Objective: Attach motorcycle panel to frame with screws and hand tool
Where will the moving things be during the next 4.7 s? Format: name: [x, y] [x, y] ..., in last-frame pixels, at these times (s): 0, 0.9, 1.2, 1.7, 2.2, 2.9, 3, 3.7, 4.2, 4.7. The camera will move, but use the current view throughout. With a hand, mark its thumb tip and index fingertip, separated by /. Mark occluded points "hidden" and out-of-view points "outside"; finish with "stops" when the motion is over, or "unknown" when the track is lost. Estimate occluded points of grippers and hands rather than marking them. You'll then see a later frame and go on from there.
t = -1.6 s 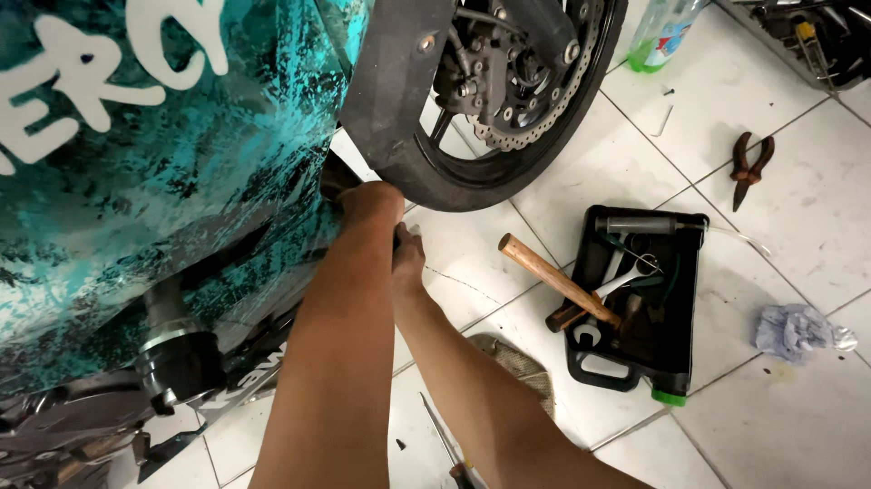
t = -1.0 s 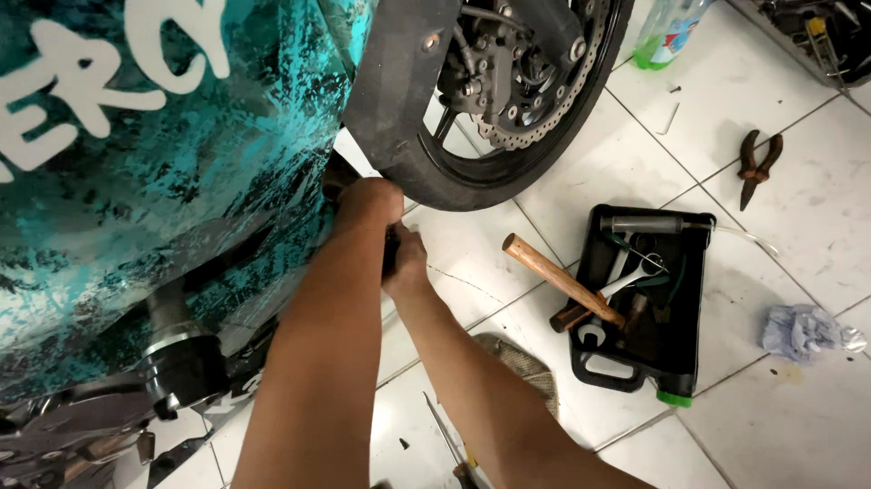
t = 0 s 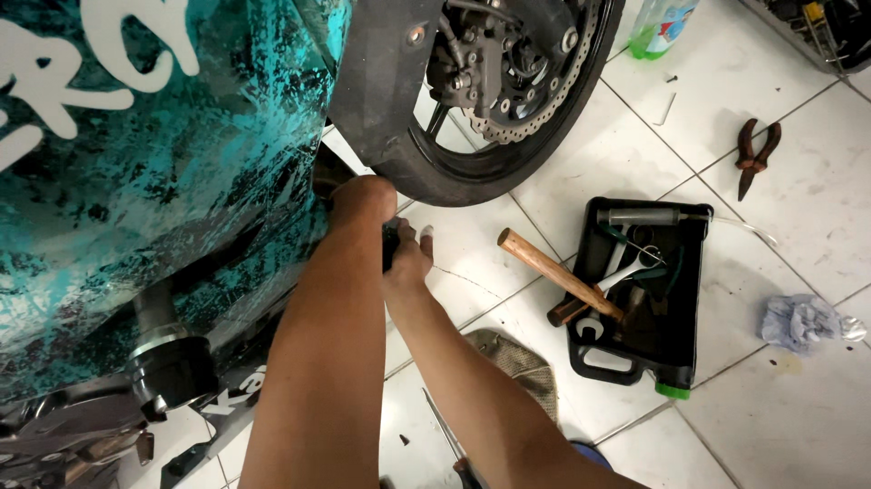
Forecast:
teal and black Kawasaki fairing panel: [242, 296] [244, 291] [243, 291] [242, 284] [247, 285] [256, 276] [257, 277] [293, 267] [303, 266] [295, 277]
left hand: [382, 195]/[377, 210] [381, 185]/[377, 207] [379, 188]/[376, 208] [381, 183]/[379, 201] [393, 187]/[386, 207] [387, 177]/[384, 196] [387, 183]/[385, 197] [255, 373]/[188, 396] [278, 370]/[199, 368] [264, 363]/[200, 352]
right hand: [400, 217]/[432, 232] [402, 217]/[429, 228] [398, 216]/[427, 229] [398, 205]/[421, 219] [408, 229]/[400, 220] [388, 222]/[378, 227] [381, 232]/[384, 224] [381, 224]/[385, 227] [381, 215]/[383, 213] [387, 220]/[423, 221]

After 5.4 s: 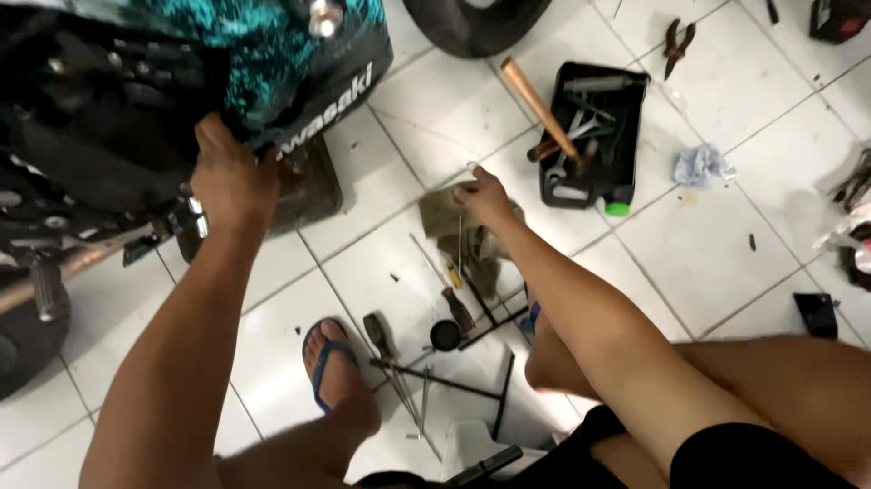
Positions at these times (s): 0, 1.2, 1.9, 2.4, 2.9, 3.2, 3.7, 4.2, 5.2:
long silver hex key: [460, 242] [460, 242] [460, 242] [460, 242] [503, 217] [500, 219] [505, 216] [508, 212] hidden
right hand: [455, 191]/[475, 167] [476, 199]/[466, 184] [470, 212]/[465, 191] [455, 212]/[464, 192] [451, 219]/[457, 195] [442, 218]/[447, 201] [449, 216]/[462, 195] [459, 180]/[469, 162] [461, 193]/[472, 176]

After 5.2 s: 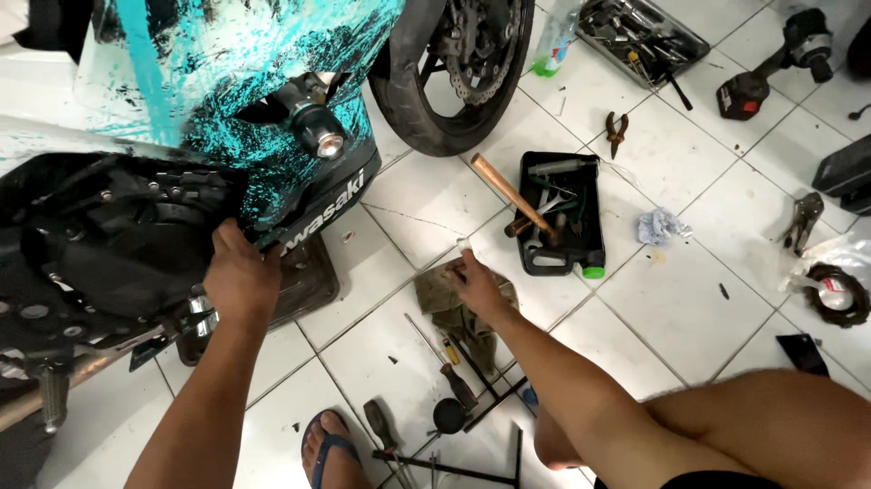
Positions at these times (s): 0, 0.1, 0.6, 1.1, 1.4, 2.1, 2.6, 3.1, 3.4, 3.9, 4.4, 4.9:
long silver hex key: hidden hidden [489, 289] [436, 275] [411, 192] [398, 168] [395, 164] stops
right hand: [449, 274]/[457, 258] [450, 272]/[461, 254] [448, 296]/[468, 273] [436, 284]/[446, 276] [416, 207]/[424, 195] [409, 181]/[409, 173] [402, 179]/[409, 156] [404, 178]/[400, 157] [405, 179]/[403, 149] [402, 178]/[401, 151] [397, 180]/[398, 149] [400, 174]/[397, 153]

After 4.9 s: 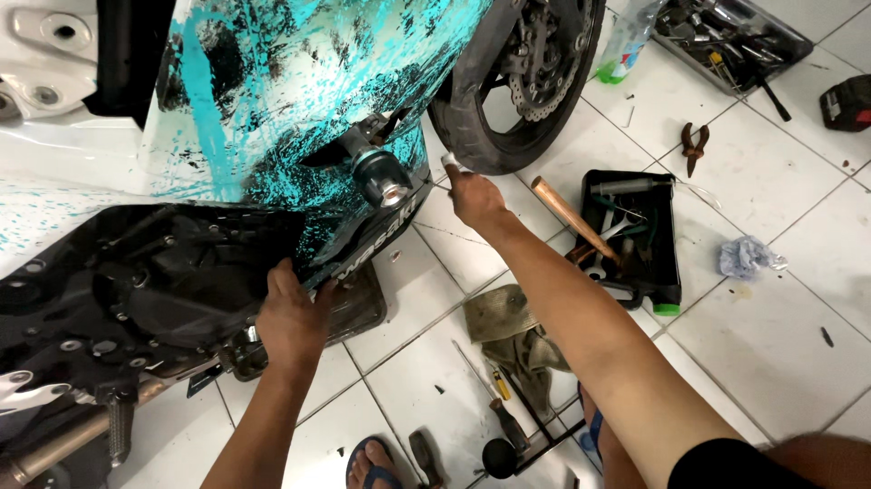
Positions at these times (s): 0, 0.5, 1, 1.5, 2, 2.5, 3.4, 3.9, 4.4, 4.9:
left hand: [331, 283]/[289, 263] [332, 284]/[288, 263] [333, 284]/[287, 263] [330, 284]/[288, 263] [331, 283]/[287, 265] [330, 286]/[288, 269] [332, 284]/[290, 267] [320, 282]/[284, 260] [317, 293]/[279, 261] [347, 331]/[284, 318]
right hand: [453, 197]/[450, 175] [454, 195]/[450, 180] [454, 194]/[448, 178] [453, 194]/[448, 179] [450, 196]/[448, 182] [450, 193]/[447, 175] [447, 199]/[447, 187] [514, 289]/[509, 270] [521, 299]/[510, 281] [521, 302]/[511, 283]

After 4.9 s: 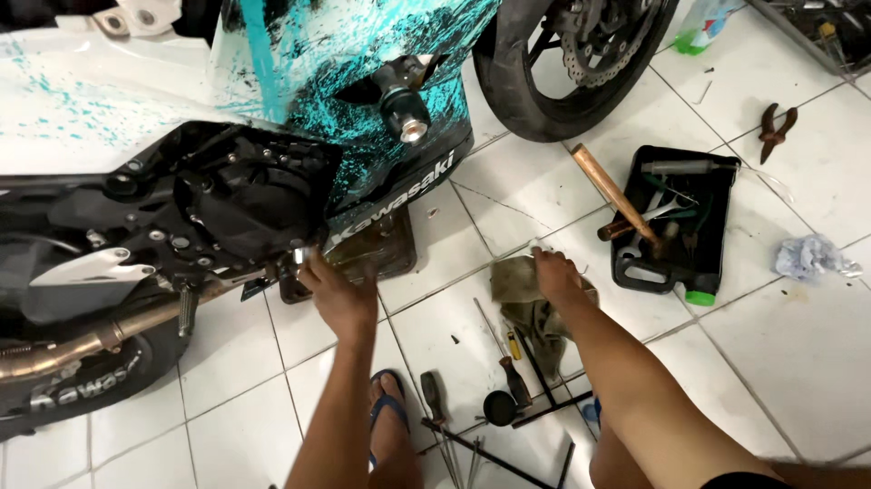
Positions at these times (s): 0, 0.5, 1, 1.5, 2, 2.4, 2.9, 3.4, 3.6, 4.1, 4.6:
long silver hex key: hidden [470, 275] [470, 316] [413, 294] [423, 291] [418, 290] [391, 259] [387, 256] [386, 256] [383, 257] [376, 258]
small screw: hidden hidden hidden [404, 281] [411, 276] [399, 268] [363, 232] [363, 227] [363, 226] [363, 226] hidden
left hand: [370, 268]/[316, 246] [441, 312]/[444, 302] [463, 313]/[467, 304] [391, 281]/[399, 272] [400, 273]/[404, 266] [392, 269]/[401, 259] [355, 230]/[360, 226] [356, 226]/[357, 222] [358, 225]/[357, 222] [356, 226]/[355, 225] [346, 236]/[315, 202]
right hand: [545, 272]/[538, 253] [461, 298]/[463, 289] [466, 318]/[496, 265] [406, 310]/[417, 316] [413, 302]/[425, 311] [413, 300]/[421, 283] [410, 288]/[434, 262] [402, 283]/[414, 273] [396, 284]/[408, 275] stops

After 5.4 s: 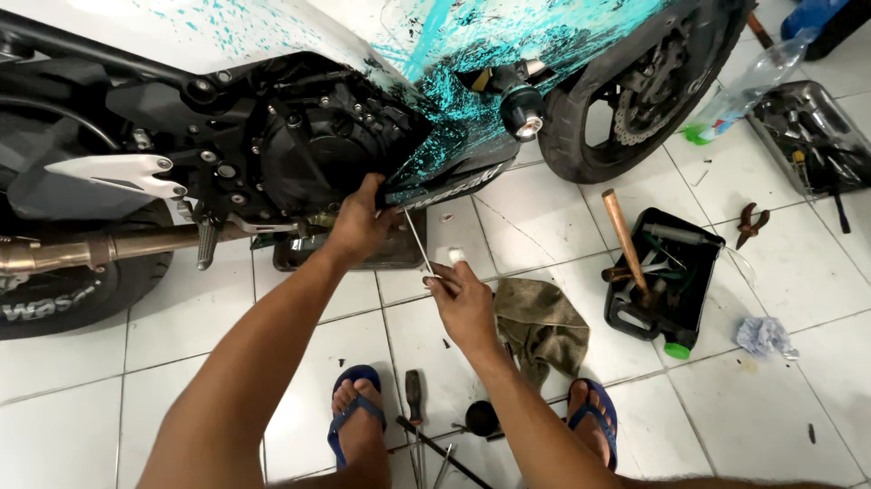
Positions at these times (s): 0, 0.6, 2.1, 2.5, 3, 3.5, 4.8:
right hand: [430, 282]/[440, 279] [427, 265]/[460, 242] [420, 247]/[447, 223] [417, 248]/[444, 223] [416, 245]/[443, 222] [415, 243]/[446, 220] [420, 244]/[455, 222]

